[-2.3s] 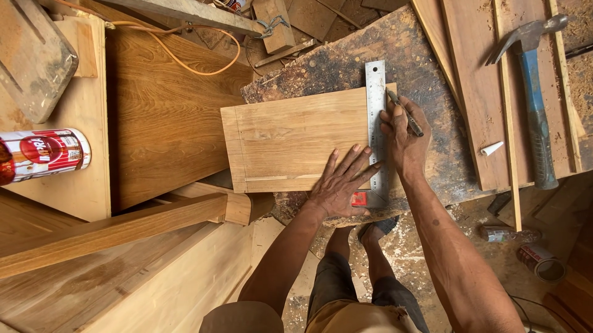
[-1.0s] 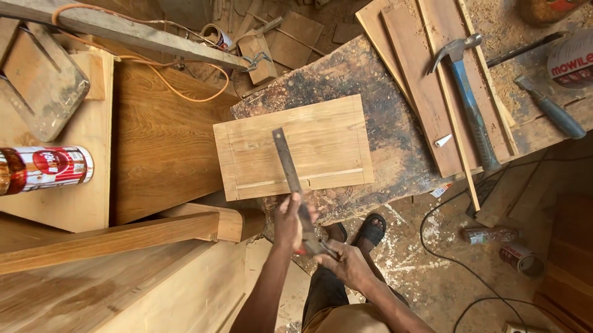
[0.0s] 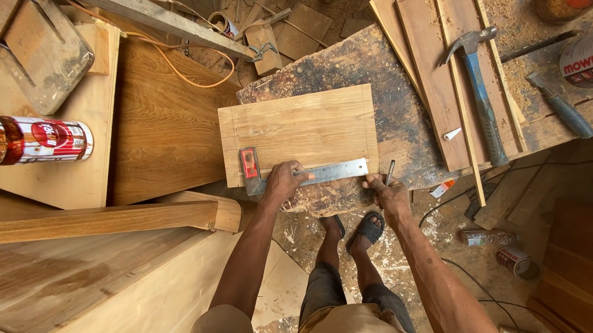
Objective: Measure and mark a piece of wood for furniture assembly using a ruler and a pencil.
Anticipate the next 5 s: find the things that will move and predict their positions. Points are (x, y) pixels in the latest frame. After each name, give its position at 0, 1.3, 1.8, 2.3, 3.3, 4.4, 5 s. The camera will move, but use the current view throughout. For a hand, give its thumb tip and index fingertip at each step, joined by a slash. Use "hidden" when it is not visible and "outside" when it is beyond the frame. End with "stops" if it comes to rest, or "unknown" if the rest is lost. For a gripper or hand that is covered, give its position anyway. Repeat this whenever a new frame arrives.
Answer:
steel try square with red handle: (301, 176) (302, 167) (303, 168) (302, 167) (303, 167) (309, 162) (348, 144)
dark pencil: (387, 178) (418, 178) (421, 160) (395, 145) (392, 143) (415, 158) (377, 183)
left hand: (309, 176)/(302, 177) (311, 167)/(302, 165) (310, 166)/(302, 165) (310, 165)/(302, 164) (312, 164)/(303, 163) (314, 159)/(308, 159) (353, 176)/(340, 127)
right hand: (371, 177)/(371, 179) (430, 169)/(402, 170) (393, 153)/(394, 154) (377, 151)/(377, 146) (376, 149)/(376, 146) (384, 157)/(378, 171) (357, 187)/(358, 191)

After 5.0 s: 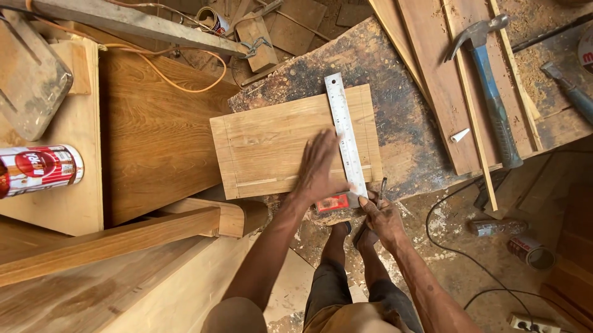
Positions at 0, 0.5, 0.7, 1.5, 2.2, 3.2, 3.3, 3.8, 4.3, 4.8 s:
steel try square with red handle: (349, 153) (351, 148) (352, 148) (352, 147) (353, 146) (353, 148) (353, 147) (354, 147) (358, 155) (472, 209)
dark pencil: (382, 192) (381, 187) (380, 187) (379, 184) (380, 183) (372, 113) (372, 112) (418, 167) (463, 222) (509, 276)
left hand: (356, 189)/(340, 135) (338, 214)/(354, 161) (336, 211)/(353, 163) (337, 211)/(353, 163) (338, 211)/(354, 162) (338, 207)/(353, 161) (338, 207)/(353, 161) (340, 211)/(354, 160) (343, 214)/(345, 158) (239, 190)/(236, 190)
right hand: (361, 198)/(362, 200) (359, 192)/(362, 187) (360, 193)/(362, 187) (362, 195)/(363, 190) (361, 194)/(363, 190) (367, 107)/(368, 101) (367, 106)/(367, 99) (377, 204)/(376, 203) (366, 204)/(375, 198) (479, 277)/(473, 274)

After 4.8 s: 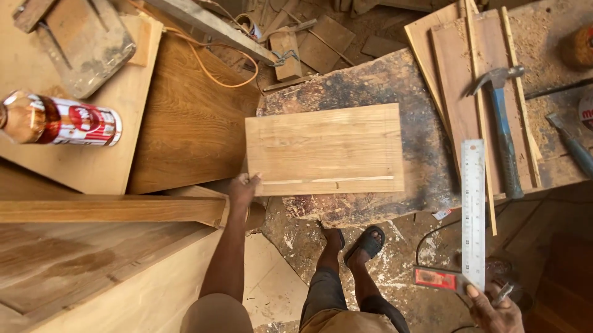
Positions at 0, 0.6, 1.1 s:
steel try square with red handle: (473, 229) (310, 238) (262, 289)
dark pencil: (501, 295) (360, 279) (381, 286)
light rectangular wooden panel: (325, 151) (342, 172) (342, 172)
left hand: (258, 179)/(254, 179) (267, 223)/(279, 209) (239, 262)/(250, 262)
right hand: (473, 292)/(468, 290) (344, 287)/(343, 277) (365, 296)/(369, 298)

